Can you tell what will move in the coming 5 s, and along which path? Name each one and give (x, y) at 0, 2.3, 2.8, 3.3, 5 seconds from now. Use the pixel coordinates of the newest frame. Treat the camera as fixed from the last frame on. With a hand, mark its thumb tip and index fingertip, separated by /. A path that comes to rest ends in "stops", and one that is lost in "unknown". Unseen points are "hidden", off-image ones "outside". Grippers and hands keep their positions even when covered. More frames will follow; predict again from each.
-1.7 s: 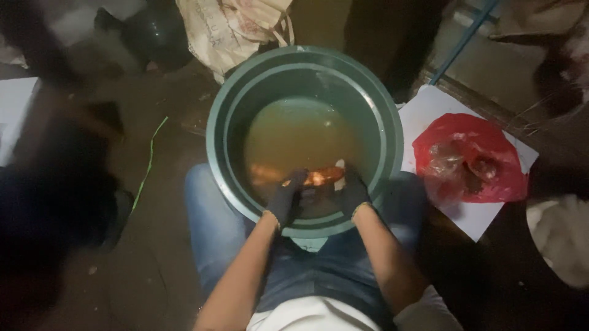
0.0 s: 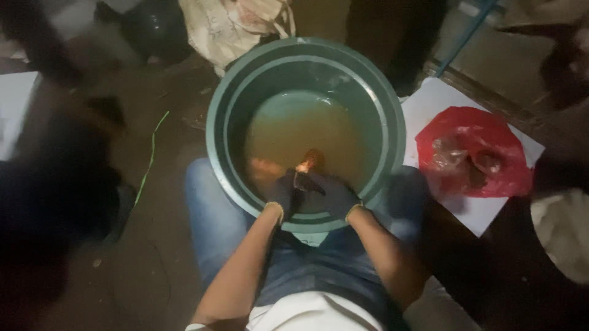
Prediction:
shiny copper-colored piece: (307, 165) (305, 178) (305, 178) (301, 178) (308, 181)
left hand: (291, 175)/(277, 166) (301, 183)/(306, 181) (305, 185)/(308, 179) (304, 193)/(306, 184) (315, 198)/(311, 176)
right hand: (313, 185)/(308, 171) (316, 176)/(317, 162) (313, 179)/(318, 173) (310, 189)/(312, 176) (318, 167)/(320, 166)

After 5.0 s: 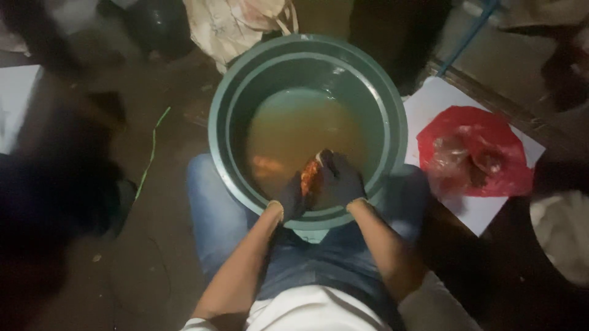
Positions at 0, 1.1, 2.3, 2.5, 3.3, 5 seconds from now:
shiny copper-colored piece: (309, 176) (313, 170) (304, 172) (310, 175) (309, 173) (307, 164)
left hand: (316, 193)/(312, 171) (310, 184)/(310, 174) (310, 181)/(300, 178) (310, 182)/(300, 180) (315, 182)/(305, 179) (274, 152)/(264, 156)
right hand: (319, 161)/(321, 161) (340, 179)/(344, 175) (308, 172)/(317, 165) (313, 163)/(319, 155) (314, 164)/(322, 153) (311, 179)/(307, 165)

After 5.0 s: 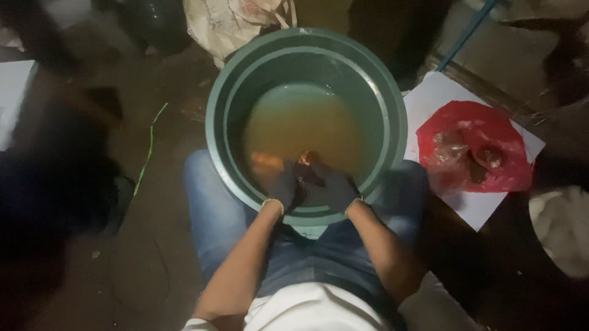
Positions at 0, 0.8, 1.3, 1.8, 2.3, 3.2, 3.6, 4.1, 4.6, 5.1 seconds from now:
small white scrubbing pad: hidden (307, 161) (322, 159) hidden hidden (322, 177) (319, 171) (318, 170) (315, 173) (310, 176)
left hand: (272, 151)/(262, 155) (286, 162)/(274, 158) (303, 167)/(303, 176) (300, 166)/(290, 172) (311, 164)/(302, 168) (311, 174)/(302, 167) (309, 171)/(302, 160) (302, 157)/(302, 157) (302, 161)/(301, 160) (298, 175)/(298, 173)
right hand: (309, 178)/(305, 164) (308, 164)/(314, 155) (322, 162)/(327, 155) (318, 179)/(325, 177) (320, 171)/(326, 169) (326, 161)/(323, 164) (317, 161)/(320, 174) (315, 161)/(317, 165) (312, 167)/(316, 175) (305, 172)/(308, 168)

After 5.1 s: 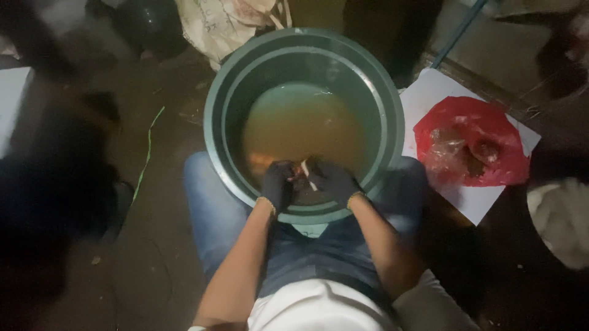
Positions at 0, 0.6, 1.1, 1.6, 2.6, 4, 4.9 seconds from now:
small white scrubbing pad: (308, 175) (302, 177) (302, 174) (305, 170) (314, 163) (301, 174) (302, 175)
left hand: (296, 174)/(296, 172) (294, 168)/(295, 168) (297, 178)/(293, 160) (290, 145)/(289, 165) (282, 167)/(299, 176) (298, 163)/(294, 165) (297, 154)/(299, 171)
right hand: (303, 171)/(306, 167) (301, 178)/(310, 177) (302, 178)/(302, 170) (303, 172)/(309, 160) (312, 163)/(317, 158) (302, 168)/(318, 184) (307, 182)/(308, 168)

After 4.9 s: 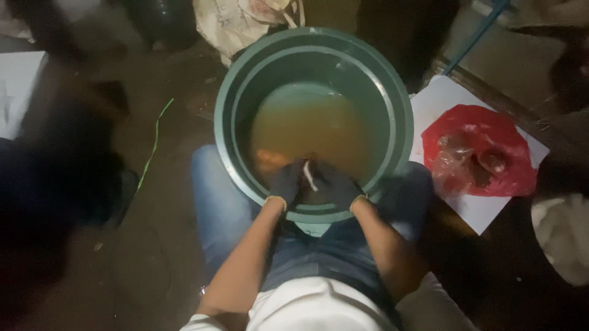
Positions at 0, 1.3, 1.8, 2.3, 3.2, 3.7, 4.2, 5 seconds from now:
shiny copper-colored piece: (305, 169) (289, 164) (294, 164) (297, 163) (299, 167) (299, 166) (308, 176) (312, 178)
small white scrubbing pad: (309, 176) (320, 180) (318, 181) (319, 181) (321, 179) (316, 177) (318, 169) (327, 163)
left hand: (306, 155)/(307, 172) (287, 165)/(283, 156) (278, 155)/(289, 163) (288, 151)/(295, 166) (300, 165)/(298, 173) (287, 153)/(294, 168) (299, 162)/(297, 168) (301, 156)/(288, 162)
right hand: (314, 183)/(315, 170) (323, 181)/(327, 181) (318, 183)/(325, 167) (321, 180)/(322, 173) (316, 179)/(327, 180) (315, 181)/(319, 172) (317, 172)/(322, 162) (326, 165)/(325, 160)

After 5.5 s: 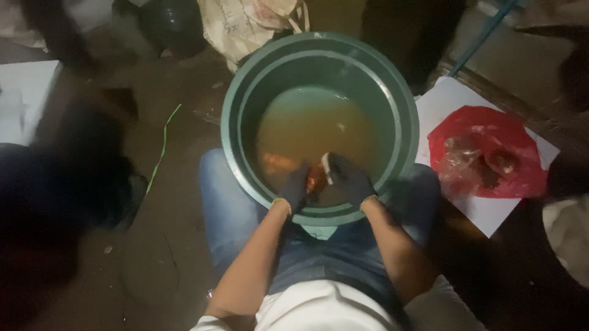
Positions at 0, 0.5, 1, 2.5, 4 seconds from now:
small white scrubbing pad: (327, 168) (320, 173) (316, 182) (323, 173) hidden
left hand: (303, 165)/(312, 180) (293, 152)/(296, 162) (308, 157)/(290, 154) (314, 172)/(316, 189) (306, 160)/(307, 176)
right hand: (329, 172)/(333, 160) (319, 179)/(315, 167) (316, 177)/(321, 190) (330, 184)/(335, 175) (326, 191)/(330, 183)

